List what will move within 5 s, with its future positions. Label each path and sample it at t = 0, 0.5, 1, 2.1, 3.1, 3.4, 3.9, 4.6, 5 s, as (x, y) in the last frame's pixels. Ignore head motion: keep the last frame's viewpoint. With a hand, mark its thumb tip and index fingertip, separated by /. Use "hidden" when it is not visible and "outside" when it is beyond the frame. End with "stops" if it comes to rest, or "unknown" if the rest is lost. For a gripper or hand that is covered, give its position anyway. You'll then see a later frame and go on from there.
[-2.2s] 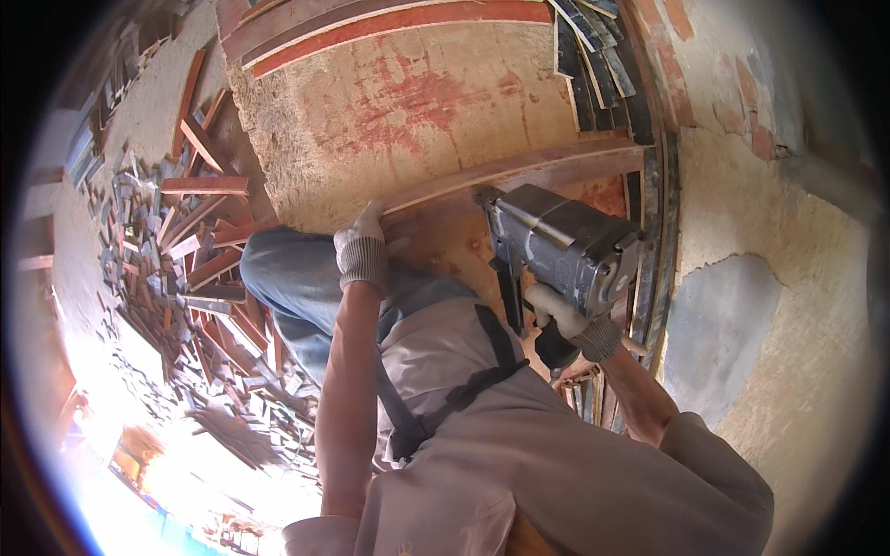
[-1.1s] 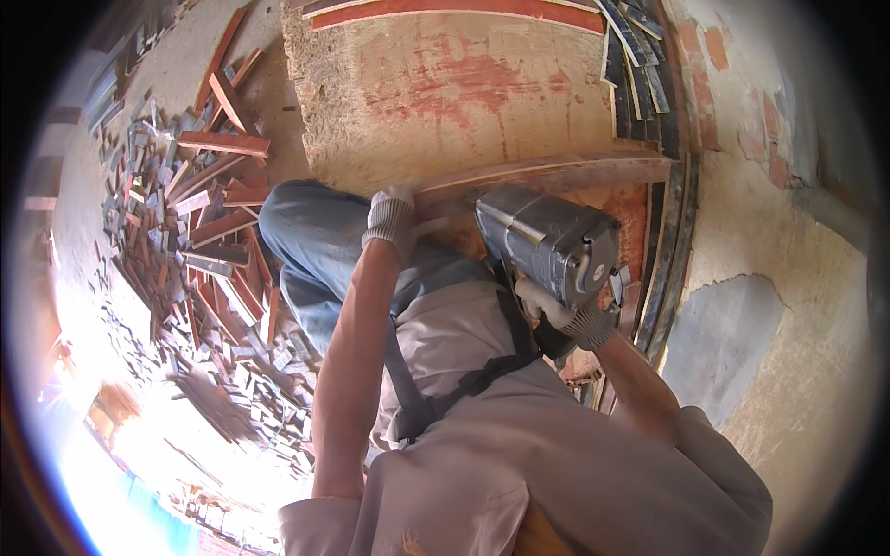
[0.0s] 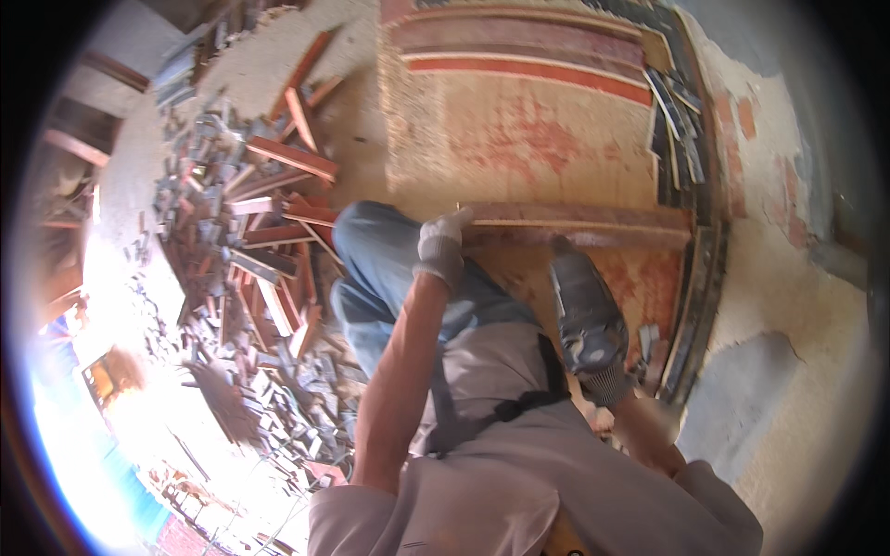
gray pneumatic nail gun: (587, 309) (535, 297) stops
brown joined wooden strips: (570, 225) (262, 161) (283, 170) stops
purple and red wooden strip pair: (521, 28) (521, 28) (519, 36) (533, 202) (542, 218) (547, 211) (529, 215) (531, 211) (523, 217)
left hand: (465, 227)/(466, 215) (212, 285)/(222, 269) (427, 236)/(417, 227) (407, 171)/(381, 171) (384, 189)/(385, 171) (388, 184)/(387, 177) (370, 191)/(376, 186) (383, 188)/(379, 180) (370, 195)/(361, 187)
right hand: (560, 346)/(571, 321) (564, 291)/(573, 264) (561, 43)/(557, 28) (622, 228)/(640, 217) (669, 240)/(662, 238) (667, 226)/(660, 226) (652, 224)/(647, 223) (645, 225)/(640, 223) (634, 230)/(634, 225)

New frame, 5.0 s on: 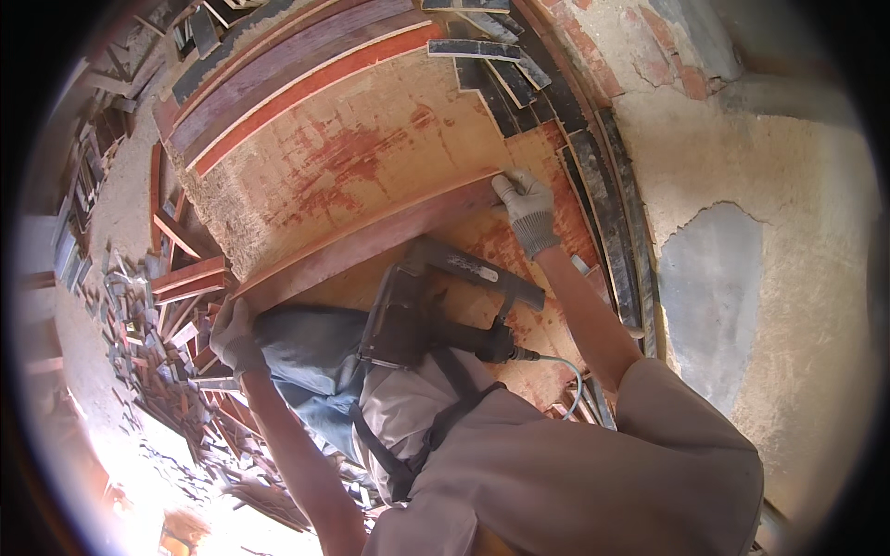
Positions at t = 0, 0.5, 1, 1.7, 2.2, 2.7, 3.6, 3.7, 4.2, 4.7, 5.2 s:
gray pneumatic nail gun: (403, 317) (403, 317) (403, 317) (403, 317) (407, 310) (586, 209) (577, 180) (576, 182) (542, 196) (505, 207) (495, 214)
purple and red wooden strip pair: (373, 235) (373, 237) (374, 237) (393, 231) (393, 224) (393, 228) (394, 225) (397, 224) (391, 227) (388, 230) (365, 240)
left hand: (238, 299)/(231, 294) (242, 300)/(228, 294) (378, 255)/(360, 220) (386, 218)/(379, 216) (388, 220)/(380, 217) (388, 218)/(380, 217) (386, 222)/(378, 218) (388, 220)/(380, 217) (389, 218)/(383, 217) (385, 217)/(376, 218) (326, 226)/(311, 222)
right hand: (496, 179)/(496, 172) (499, 177)/(499, 174) (497, 174)/(500, 172) (496, 179)/(497, 181) (433, 353)/(447, 291) (569, 286)/(571, 284) (568, 259)/(571, 266) (571, 259)/(573, 267) (540, 271)/(551, 288) (509, 284)/(522, 302) (496, 280)/(508, 298)

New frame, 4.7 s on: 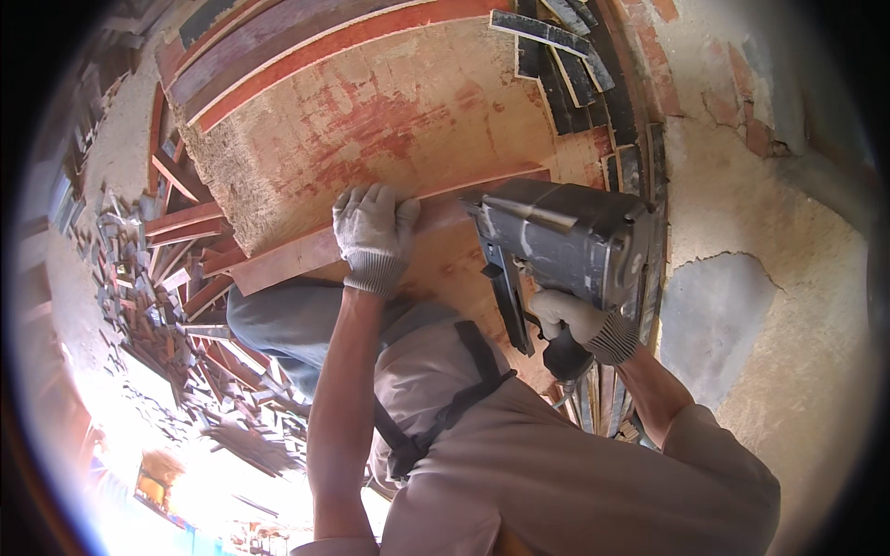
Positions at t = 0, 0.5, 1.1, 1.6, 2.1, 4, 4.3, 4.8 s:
gray pneumatic nail gun: (559, 239) (547, 235) (579, 260) (554, 258) (526, 268) (471, 312) (425, 308) (423, 305)
purple and red wooden strip pair: (414, 215) (393, 213) (456, 181) (461, 181) (470, 174) (413, 178) (183, 260) (182, 256)
left hand: (413, 201)/(403, 200) (345, 203)/(329, 195) (299, 234)/(305, 238) (332, 243)/(320, 232) (359, 274)/(338, 244) (265, 274)/(258, 252) (148, 402)/(150, 391) (297, 301)/(278, 299)
right hand: (534, 298)/(544, 318) (521, 290)/(530, 310) (552, 303)/(568, 326) (522, 305)/(529, 322) (502, 314)/(514, 335) (479, 331)/(495, 281) (469, 311)/(469, 283) (389, 33)/outside

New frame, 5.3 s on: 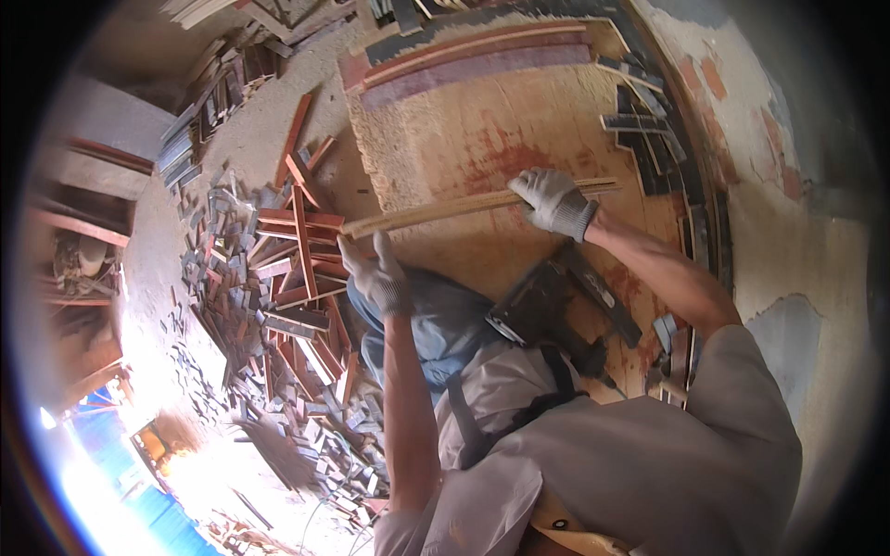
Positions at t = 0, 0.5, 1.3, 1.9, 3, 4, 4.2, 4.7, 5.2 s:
orange-red and brown wooden strip pair: (480, 203) (514, 209) (528, 222) (509, 211) (516, 233) (518, 232) (515, 234) (531, 226) (530, 227)
left hand: (382, 238)/(339, 240) (393, 226)/(364, 233) (372, 235)/(373, 238) (364, 234)/(374, 242) (378, 256)/(365, 253) (373, 259)/(364, 256) (384, 252)/(369, 239) (519, 223)/(512, 221) (515, 224)/(512, 220)
right hand: (523, 203)/(520, 189) (624, 184)/(639, 187) (652, 198)/(650, 190) (626, 180)/(627, 170) (623, 213)/(626, 204) (622, 207)/(624, 210) (623, 208)/(626, 211) (622, 208)/(626, 212) (549, 341)/(575, 291)

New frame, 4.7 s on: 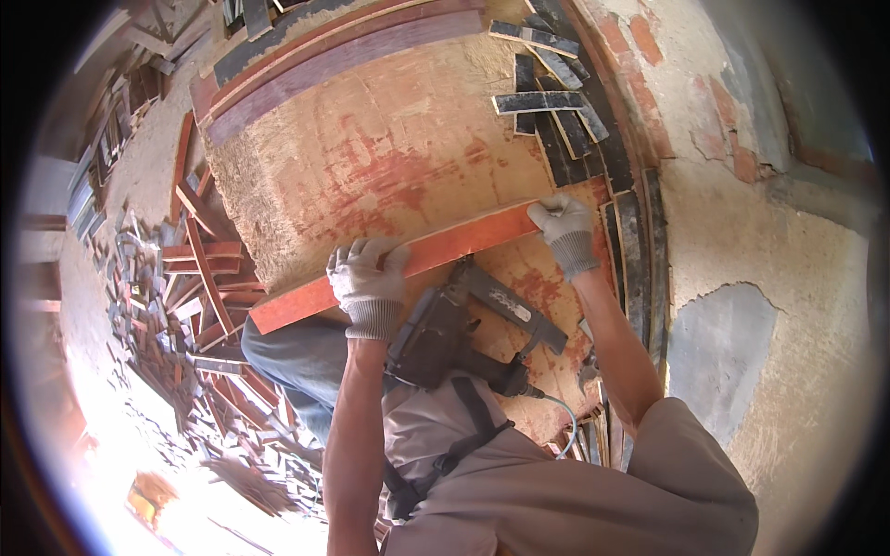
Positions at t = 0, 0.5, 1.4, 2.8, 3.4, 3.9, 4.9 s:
gray pneumatic nail gun: (430, 339) (432, 338) (615, 239) (528, 255) (542, 265) (545, 284) (533, 311)
orange-red and brown wooden strip pair: (414, 254) (413, 256) (411, 257) (406, 256) (408, 242) (429, 246) (438, 240)
left hand: (401, 250)/(393, 248) (397, 251)/(393, 246) (397, 250)/(392, 252) (403, 244)/(397, 246) (269, 291)/(264, 301) (294, 287)/(300, 288) (324, 309)/(307, 282)
right hand: (530, 204)/(535, 207) (462, 366)/(482, 309) (594, 292)/(594, 308) (519, 313)/(508, 301) (524, 321)/(529, 335) (521, 336)/(527, 351) (512, 369)/(509, 368)

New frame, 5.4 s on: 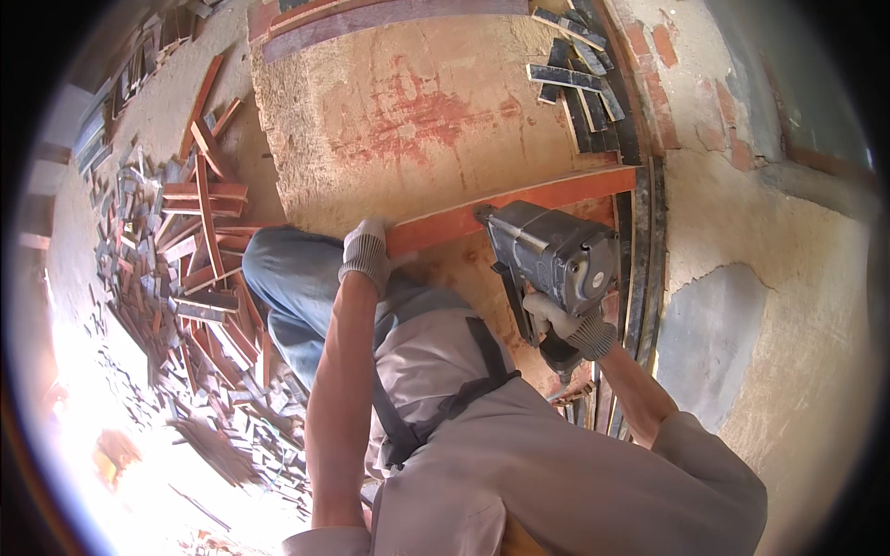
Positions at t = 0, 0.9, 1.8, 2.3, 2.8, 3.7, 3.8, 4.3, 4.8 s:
gray pneumatic nail gun: (552, 253) (504, 257) (518, 261) (474, 280) (460, 268) stops
orange-red and brown wooden strip pair: (503, 206) (500, 200) (503, 201) (371, 200) (319, 197) (227, 198) stops
purple and red wooden strip pair: (389, 14) (389, 14) (389, 14) (389, 14) (389, 14) (429, 170) (431, 171) (439, 176) (446, 189)
left hand: (408, 247)/(396, 229) (412, 255)/(396, 230) (400, 244)/(391, 226) (234, 269)/(231, 259) (287, 269)/(271, 259) (294, 189)/(262, 189) (303, 186)/(280, 185) (302, 182)/(276, 191) (284, 194)/(287, 201)
right hand: (525, 301)/(530, 305) (485, 304)/(500, 324) (497, 322)/(500, 313) (493, 305)/(514, 261) (451, 58)/(457, 12) (468, 170)/(472, 152) (495, 170)/(504, 146) (561, 161)/(555, 161) (582, 169)/(580, 167)

